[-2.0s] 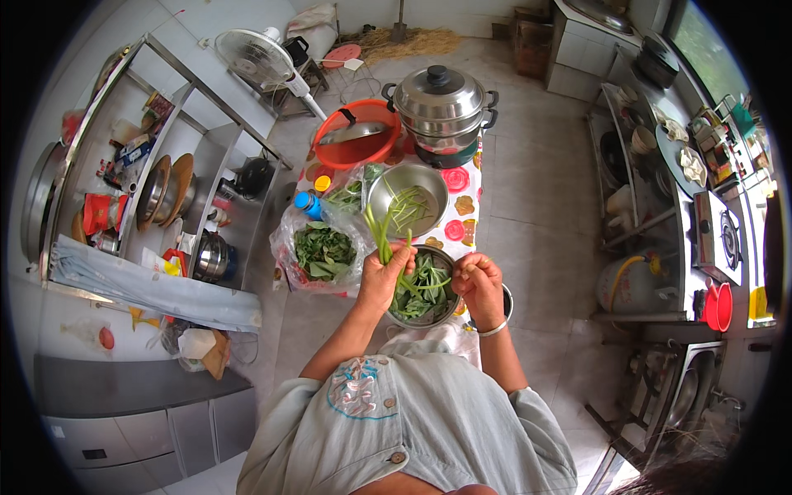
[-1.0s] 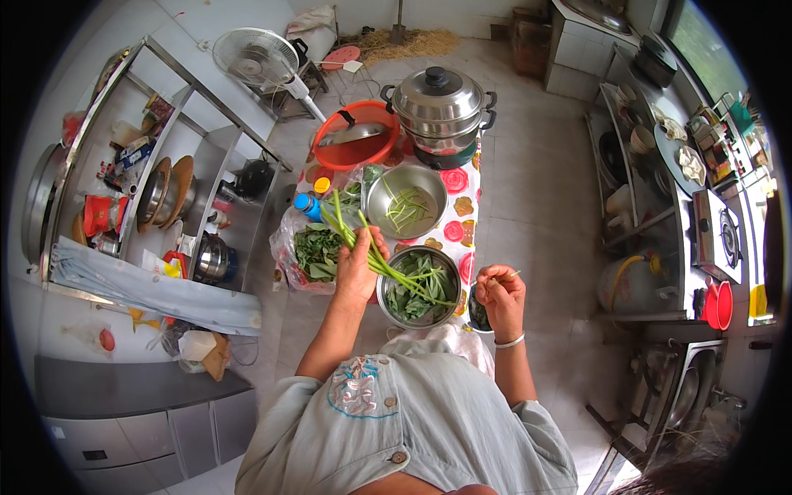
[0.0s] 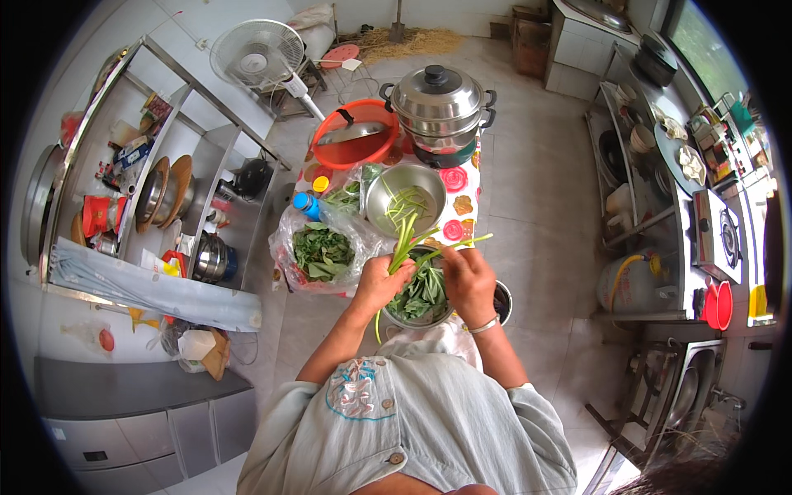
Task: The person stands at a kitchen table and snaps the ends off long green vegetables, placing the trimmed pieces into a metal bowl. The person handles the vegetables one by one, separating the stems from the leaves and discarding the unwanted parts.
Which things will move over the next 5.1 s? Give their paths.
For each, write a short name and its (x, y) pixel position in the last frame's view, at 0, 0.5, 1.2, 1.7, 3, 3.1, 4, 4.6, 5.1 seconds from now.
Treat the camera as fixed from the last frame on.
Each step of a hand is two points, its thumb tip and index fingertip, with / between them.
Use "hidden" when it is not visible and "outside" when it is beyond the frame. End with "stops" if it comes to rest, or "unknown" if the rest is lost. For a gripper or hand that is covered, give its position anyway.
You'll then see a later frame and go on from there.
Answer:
bunch of long green vegetable stems: (397, 261) (401, 260) (414, 263) (409, 253) (391, 251) (402, 255) (377, 248) (333, 250) (349, 250)
left hand: (413, 269)/(413, 269) (421, 262)/(423, 258) (436, 267)/(436, 268) (431, 250)/(431, 249) (412, 249)/(419, 255) (422, 261)/(428, 268) (396, 246)/(405, 251) (351, 244)/(358, 238) (378, 254)/(379, 249)
right hand: (451, 260)/(450, 248) (436, 269)/(437, 266) (447, 264)/(445, 266) (453, 255)/(454, 260) (459, 278)/(461, 275) (449, 272)/(446, 262) (478, 261)/(471, 258) (441, 210)/(439, 209) (383, 248)/(385, 242)

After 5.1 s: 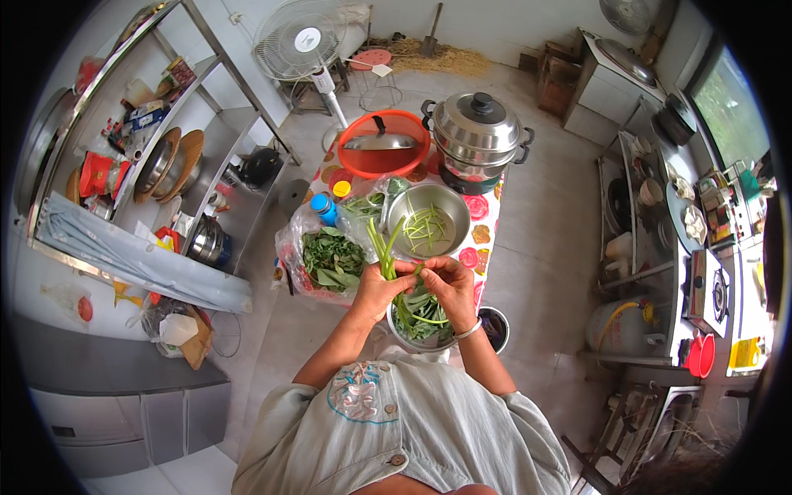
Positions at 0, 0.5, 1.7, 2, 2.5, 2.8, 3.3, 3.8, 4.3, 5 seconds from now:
bunch of long green vegetable stems: (387, 269) (428, 280) (436, 285) (434, 287) (423, 282) (409, 276) (424, 279) (430, 288) (412, 280) (414, 244)
left hand: (417, 277)/(418, 272) (449, 288)/(453, 286) (456, 290)/(459, 287) (447, 294)/(451, 290) (444, 287)/(447, 282) (429, 275)/(435, 273) (441, 284)/(445, 280) (438, 291)/(442, 283) (430, 280)/(435, 278) (431, 222)/(433, 227)
right hand: (424, 272)/(426, 266) (464, 275)/(469, 272) (475, 279)/(470, 276) (469, 281)/(467, 286) (464, 280)/(464, 286) (502, 283)/(502, 286) (485, 276)/(483, 270) (464, 280)/(459, 281) (490, 280)/(490, 283) (508, 313)/(505, 320)

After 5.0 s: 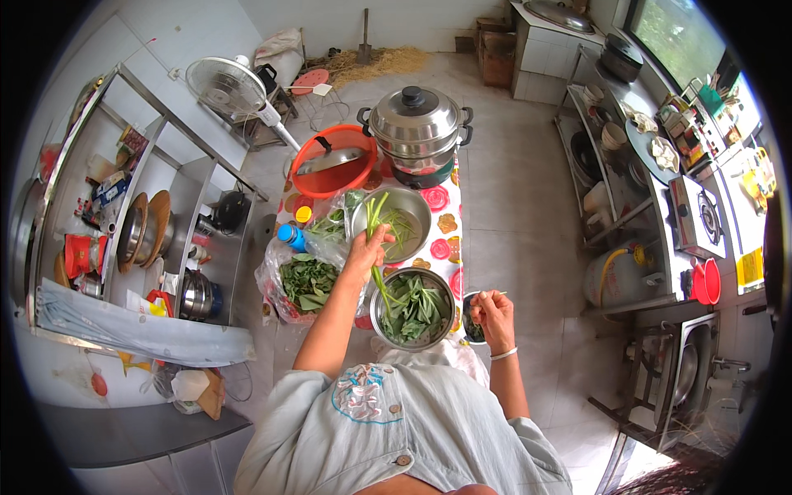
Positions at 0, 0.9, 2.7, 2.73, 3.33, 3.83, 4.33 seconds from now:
bunch of long green vegetable stems: (372, 250) (411, 286) (392, 287) stops
left hand: (381, 226)/(388, 230) (424, 296)/(427, 294) (406, 288)/(410, 292) (405, 287)/(410, 290) (409, 282)/(410, 290) (409, 279)/(413, 279) (414, 284)/(411, 283)
right hand: (481, 294)/(480, 302) (453, 268)/(448, 265) (466, 251)/(467, 254) (464, 251)/(465, 254) (428, 282)/(426, 271) (430, 275)/(428, 273) (421, 279)/(422, 283)

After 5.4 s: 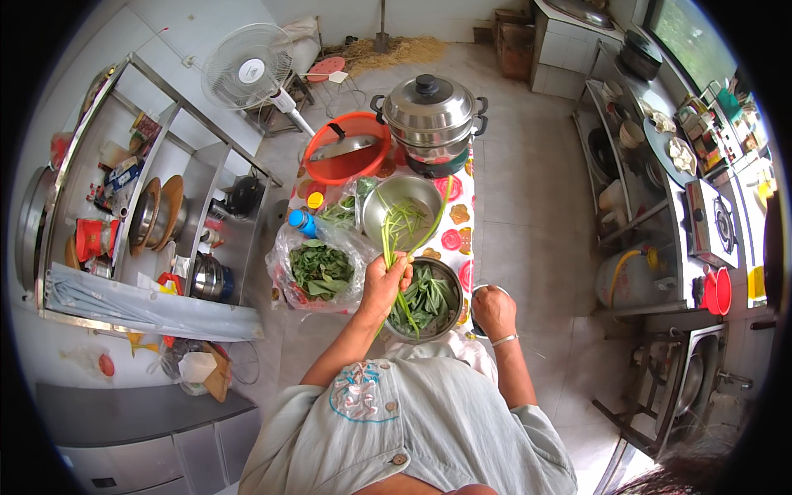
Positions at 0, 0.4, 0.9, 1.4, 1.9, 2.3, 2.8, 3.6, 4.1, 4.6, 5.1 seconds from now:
bunch of long green vegetable stems: (391, 262) (415, 273) (404, 271) (363, 262) (332, 271) (374, 270) (376, 270) (335, 264) (391, 276) (399, 286) (371, 275)
left hand: (404, 259)/(410, 261) (428, 274)/(430, 273) (418, 271)/(423, 272) (375, 253)/(381, 253) (352, 267)/(355, 259) (391, 275)/(391, 271) (392, 266)/(397, 259) (347, 253)/(348, 250) (411, 280)/(412, 277) (415, 292)/(412, 285) (395, 275)/(391, 268)
right hand: (478, 298)/(480, 296) (446, 275)/(445, 265) (450, 273)/(454, 273) (457, 263)/(456, 268) (387, 236)/(389, 230) (403, 263)/(404, 272) (429, 276)/(430, 281) (539, 293)/(537, 299) (437, 281)/(434, 270) (428, 284)/(426, 288) (456, 277)/(456, 281)

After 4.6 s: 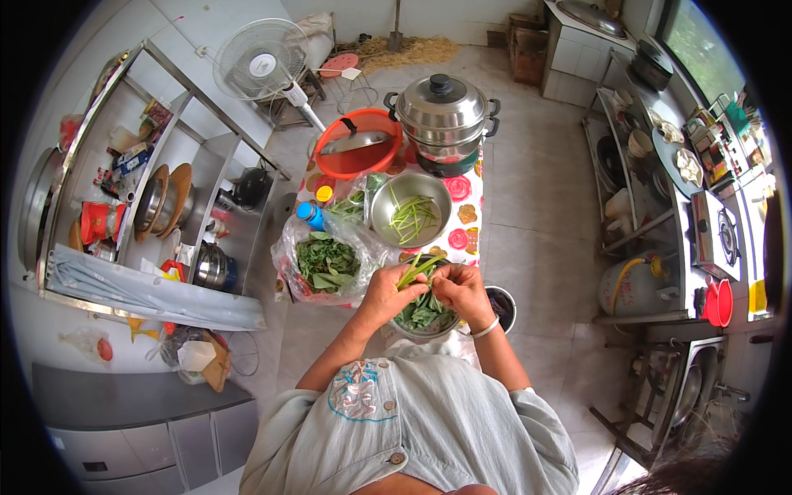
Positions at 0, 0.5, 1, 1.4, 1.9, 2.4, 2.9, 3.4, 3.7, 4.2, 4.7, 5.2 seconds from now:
bunch of long green vegetable stems: (406, 280) (378, 268) (354, 224) (389, 260) (417, 261) (425, 268) (425, 281) (419, 279) (412, 274) (403, 262) (408, 272) (418, 272)
left hand: (422, 287)/(419, 279) (403, 269)/(399, 262) (368, 213)/(365, 207) (390, 233)/(403, 238) (423, 261)/(435, 253) (431, 269)/(443, 263) (431, 285)/(428, 275) (433, 285)/(429, 279) (430, 279)/(427, 274) (417, 263)/(420, 262) (427, 280)/(426, 274) (436, 283)/(435, 279)
right hand: (435, 279)/(434, 283) (463, 273)/(463, 278) (508, 299)/(508, 305) (496, 298)/(499, 308) (434, 278)/(429, 274) (441, 280)/(437, 280) (459, 274)/(453, 273) (458, 277)/(455, 276) (450, 278)/(447, 278) (482, 270)/(481, 273) (456, 279)/(453, 278) (457, 279)/(457, 281)

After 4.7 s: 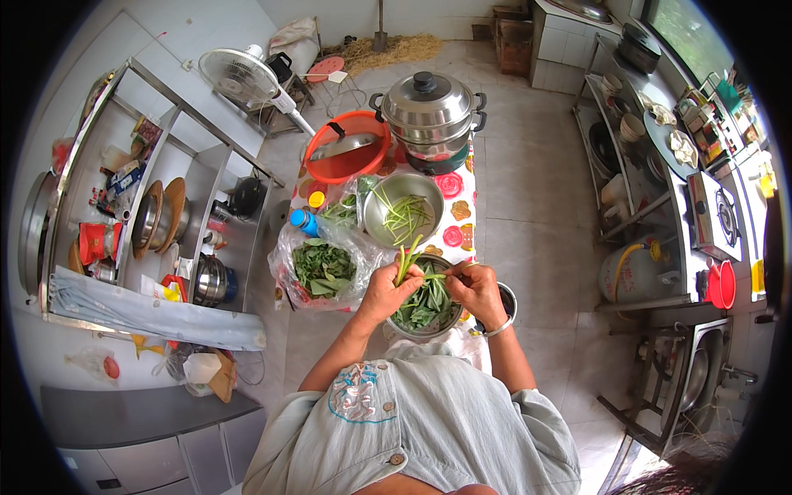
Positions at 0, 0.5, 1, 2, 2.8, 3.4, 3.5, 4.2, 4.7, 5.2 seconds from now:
bunch of long green vegetable stems: (401, 275) (411, 274) (375, 257) (381, 259) (399, 262) (396, 270) (413, 279) (415, 285) (385, 271) (378, 264)
left hand: (420, 281)/(419, 275) (429, 284)/(428, 280) (392, 250)/(394, 249) (403, 252)/(398, 254) (406, 258)/(412, 259) (413, 272)/(419, 267) (427, 281)/(428, 275) (430, 289)/(430, 279) (405, 267)/(408, 265) (399, 259)/(399, 258)
right hand: (449, 279)/(446, 277) (450, 278)/(451, 281) (480, 286)/(479, 290) (429, 279)/(424, 280) (426, 283)/(425, 282) (460, 265)/(457, 265) (451, 268)/(447, 267) (450, 273)/(447, 279) (488, 256)/(486, 260) (436, 267)/(435, 270)

